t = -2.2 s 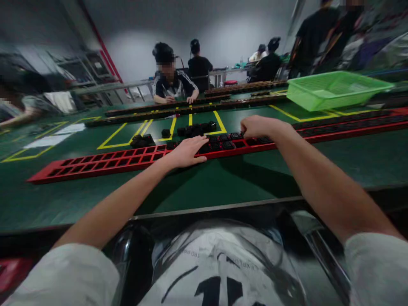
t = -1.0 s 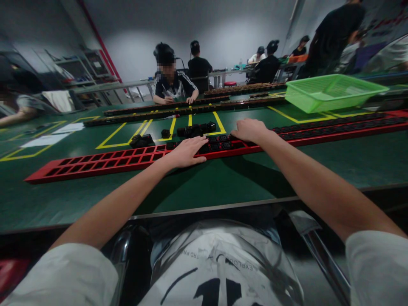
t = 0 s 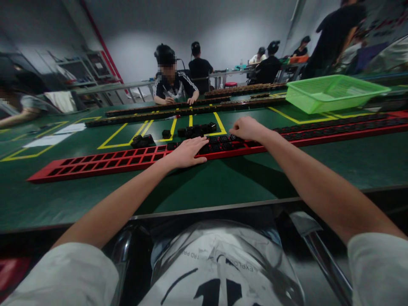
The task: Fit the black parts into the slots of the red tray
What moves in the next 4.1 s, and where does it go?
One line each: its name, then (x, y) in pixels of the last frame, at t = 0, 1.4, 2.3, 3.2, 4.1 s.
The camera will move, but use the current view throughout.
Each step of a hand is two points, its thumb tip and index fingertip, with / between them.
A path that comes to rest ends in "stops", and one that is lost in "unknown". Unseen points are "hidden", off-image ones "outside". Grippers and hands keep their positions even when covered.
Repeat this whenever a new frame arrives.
right hand: (230, 130)/(235, 134) (230, 136)/(235, 139) (224, 129)/(231, 133) (217, 138)/(219, 138) (216, 137)/(211, 131)

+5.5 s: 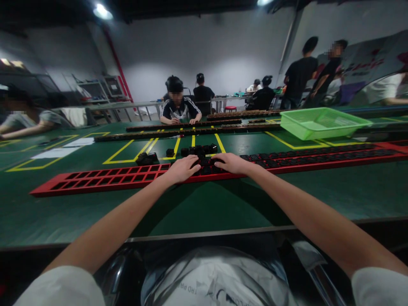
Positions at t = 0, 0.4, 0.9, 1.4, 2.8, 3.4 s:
small black square part: (152, 158) (152, 158) (152, 158) hidden (160, 161) hidden
left hand: (200, 165)/(199, 159) (199, 165)/(200, 159) (183, 156)/(180, 151) (174, 153)/(175, 154) (162, 156)/(163, 156) unknown
right hand: (214, 163)/(210, 159) (215, 164)/(211, 160) (230, 144)/(224, 145) (239, 138)/(232, 141) (228, 147)/(222, 148) (227, 148)/(221, 149)

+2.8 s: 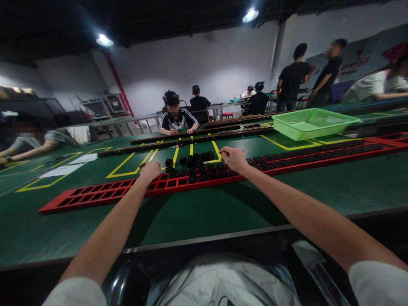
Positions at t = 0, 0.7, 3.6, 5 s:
right hand: (223, 153)/(218, 154) (223, 154)/(217, 156) (205, 156)/(198, 155) (191, 158)/(190, 157)

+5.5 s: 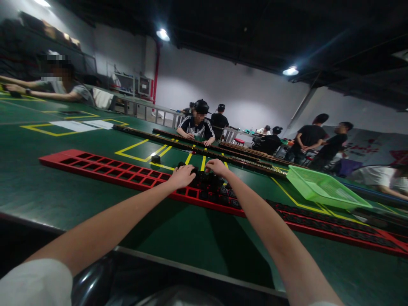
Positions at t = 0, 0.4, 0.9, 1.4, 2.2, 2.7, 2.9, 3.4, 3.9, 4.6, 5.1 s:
left hand: (192, 173)/(194, 171) (197, 173)/(197, 170) (193, 172)/(196, 170) (218, 187)/(222, 181) (202, 181)/(201, 176) (203, 184)/(202, 180) (203, 184)/(202, 179) (203, 184)/(202, 180) (201, 182)/(201, 181) (206, 187)/(201, 192) (208, 189)/(210, 184)
right hand: (208, 166)/(206, 170) (251, 168)/(248, 171) (275, 185)/(271, 187) (246, 193)/(241, 190) (260, 197)/(263, 206) (254, 195)/(256, 200) (251, 195)/(247, 197) (251, 195)/(253, 203) (250, 195)/(256, 205) (250, 196)/(260, 204) (250, 195)/(260, 204)

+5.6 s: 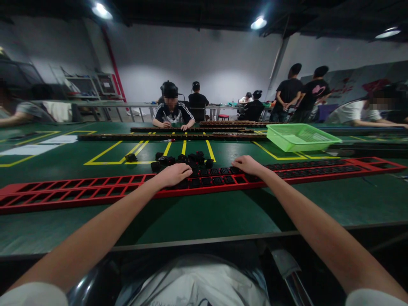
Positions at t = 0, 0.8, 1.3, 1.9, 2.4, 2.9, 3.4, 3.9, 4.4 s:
left hand: (192, 170)/(192, 173) (191, 171)/(191, 174) (191, 171)/(191, 174) (192, 168)/(191, 161) (179, 164)/(182, 165) (183, 166)/(184, 163) (186, 168)/(191, 165) stops

